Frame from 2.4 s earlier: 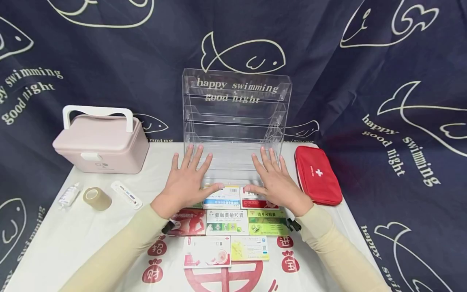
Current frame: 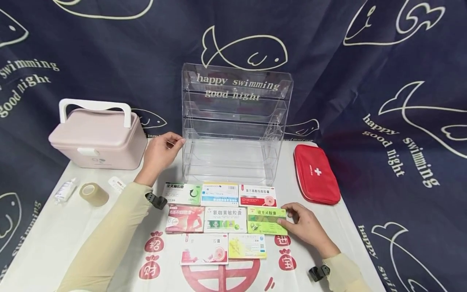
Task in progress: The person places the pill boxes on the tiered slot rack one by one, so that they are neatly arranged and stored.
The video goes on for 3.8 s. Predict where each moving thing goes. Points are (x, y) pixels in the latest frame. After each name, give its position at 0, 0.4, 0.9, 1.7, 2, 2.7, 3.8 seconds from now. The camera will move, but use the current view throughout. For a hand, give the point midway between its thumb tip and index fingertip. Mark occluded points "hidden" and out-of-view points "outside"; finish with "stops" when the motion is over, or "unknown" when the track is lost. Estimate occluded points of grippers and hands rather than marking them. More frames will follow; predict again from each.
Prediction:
lime green pill box: (267, 221) (268, 219) (269, 210) (268, 209) (267, 209) (248, 151) (219, 65)
right hand: (284, 216) (286, 214) (288, 212) (286, 211) (285, 210) (270, 146) (237, 56)

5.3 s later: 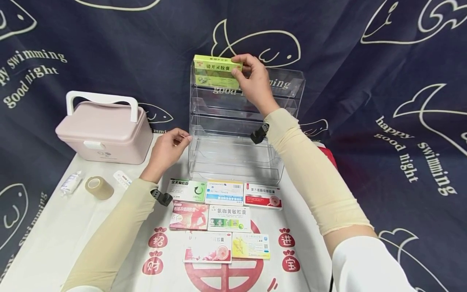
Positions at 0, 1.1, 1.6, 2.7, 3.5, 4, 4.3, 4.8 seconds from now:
right hand: (236, 64) (276, 165) (285, 192) (282, 195) (286, 197) stops

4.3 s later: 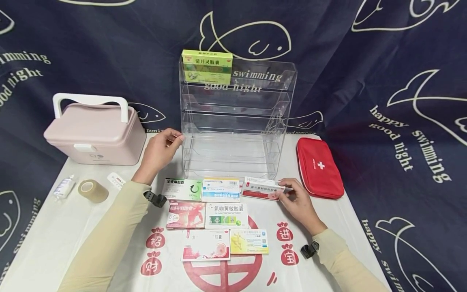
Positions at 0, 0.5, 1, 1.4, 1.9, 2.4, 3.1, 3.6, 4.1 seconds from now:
red and white pill box: (263, 189) (262, 187) (263, 185) (265, 181) (271, 143) (275, 83) (275, 50) (271, 57) (269, 65)
right hand: (282, 191) (282, 190) (283, 189) (286, 182) (295, 140) (302, 76) (302, 41) (298, 49) (294, 57)

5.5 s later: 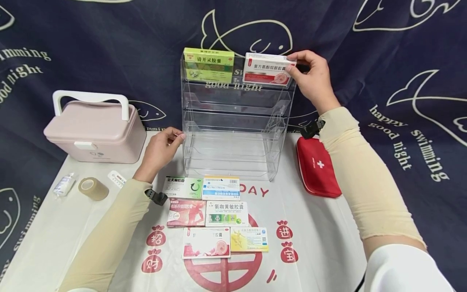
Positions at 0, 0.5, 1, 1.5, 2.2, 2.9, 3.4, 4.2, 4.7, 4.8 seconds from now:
yellow and white pill box: (250, 239) (250, 239) (250, 239) (250, 239) (250, 238) (250, 237) (252, 228) stops
right hand: (292, 61) (297, 61) (280, 122) (263, 216) (263, 237) (264, 232) (267, 226) stops

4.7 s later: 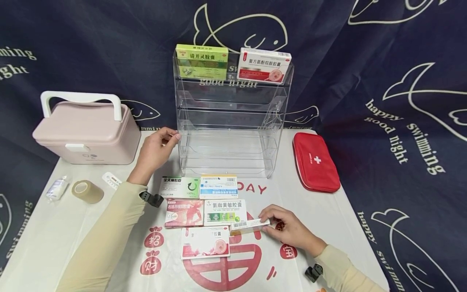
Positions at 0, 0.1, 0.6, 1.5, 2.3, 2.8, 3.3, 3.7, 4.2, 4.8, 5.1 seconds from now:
yellow and white pill box: (250, 226) (250, 226) (249, 219) (221, 102) (204, 86) (198, 90) (199, 95) stops
right hand: (267, 227) (267, 227) (266, 216) (242, 97) (220, 78) (214, 83) (214, 91) (214, 92) (215, 94) (236, 131) (251, 187)

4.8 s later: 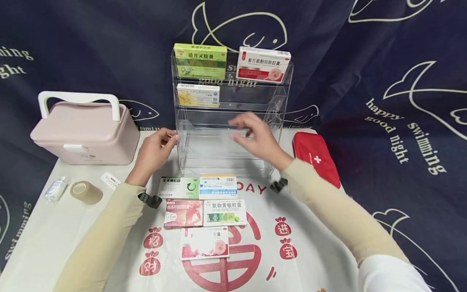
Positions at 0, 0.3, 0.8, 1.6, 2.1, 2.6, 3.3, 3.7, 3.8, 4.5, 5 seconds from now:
white pill box with green stripe: (225, 213) (225, 213) (225, 212) (226, 215) (229, 210) (230, 208) (230, 207) (230, 206) (230, 206) (231, 203) (232, 182)
right hand: (235, 131) (250, 187) (247, 210) (248, 211) (250, 208) (250, 208) (251, 208) (251, 208) (251, 208) (251, 205) (256, 178)

